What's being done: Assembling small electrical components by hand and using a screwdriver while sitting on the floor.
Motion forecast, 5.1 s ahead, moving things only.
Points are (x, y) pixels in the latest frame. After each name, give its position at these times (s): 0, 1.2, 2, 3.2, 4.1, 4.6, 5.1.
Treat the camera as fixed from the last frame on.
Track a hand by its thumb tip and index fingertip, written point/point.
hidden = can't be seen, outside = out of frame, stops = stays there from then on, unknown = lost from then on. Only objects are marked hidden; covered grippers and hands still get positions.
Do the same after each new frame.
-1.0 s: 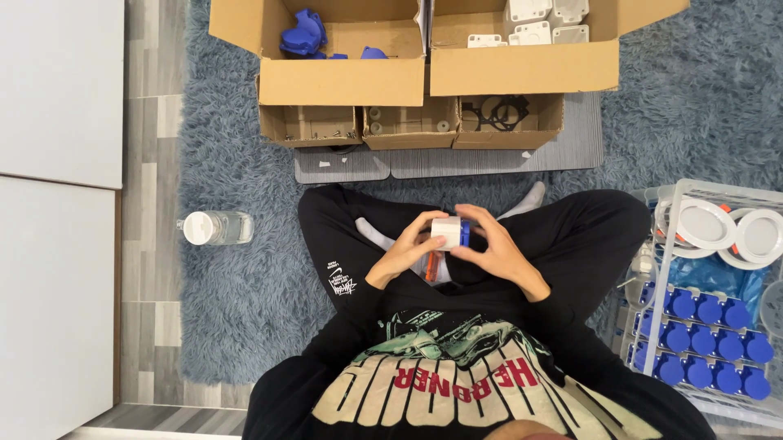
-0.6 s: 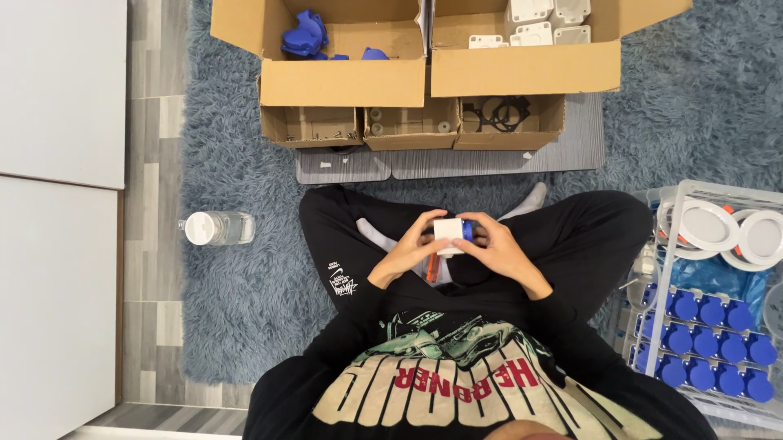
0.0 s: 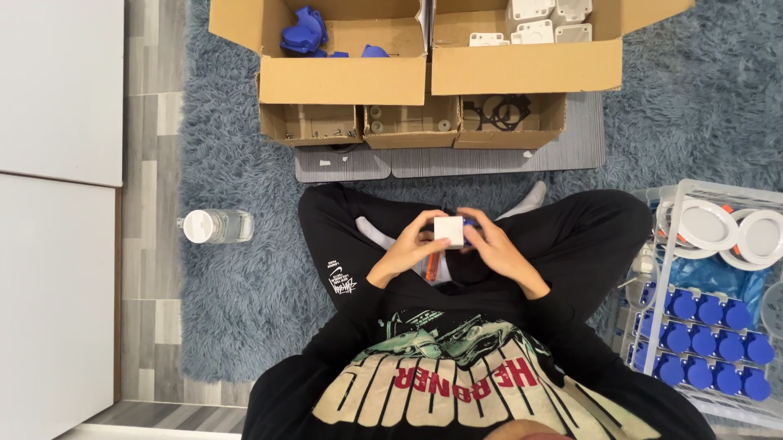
left hand: (449, 242)/(446, 214) (450, 241)/(448, 213) (446, 235)/(448, 214) (454, 254)/(452, 216) (449, 242)/(450, 215) (453, 251)/(449, 213) (456, 255)/(454, 219)
right hand: (466, 229)/(458, 212) (458, 245)/(456, 215) (457, 250)/(458, 217) (464, 237)/(460, 217) (455, 256)/(457, 214) (461, 246)/(459, 217) (474, 234)/(463, 218)

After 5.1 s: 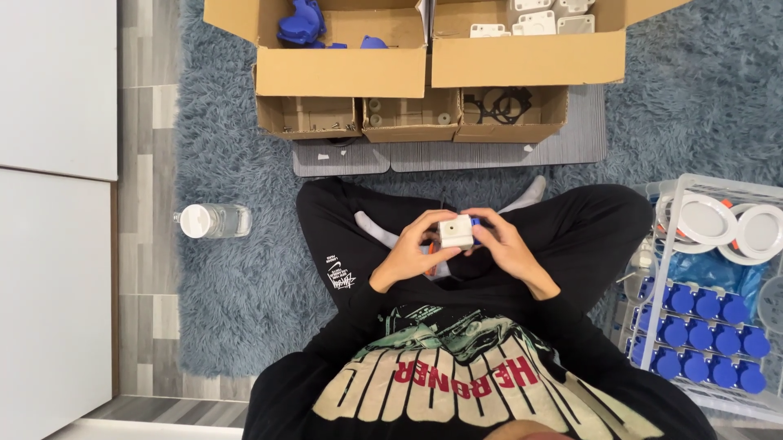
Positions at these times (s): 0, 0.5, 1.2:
white electrical socket with blue cap: (459, 232) (461, 233) (482, 261)
left hand: (458, 249)/(455, 212) (459, 258)/(458, 218) (471, 281)/(477, 255)
right hand: (476, 227)/(465, 212) (478, 228)/(470, 206) (503, 266)/(494, 238)

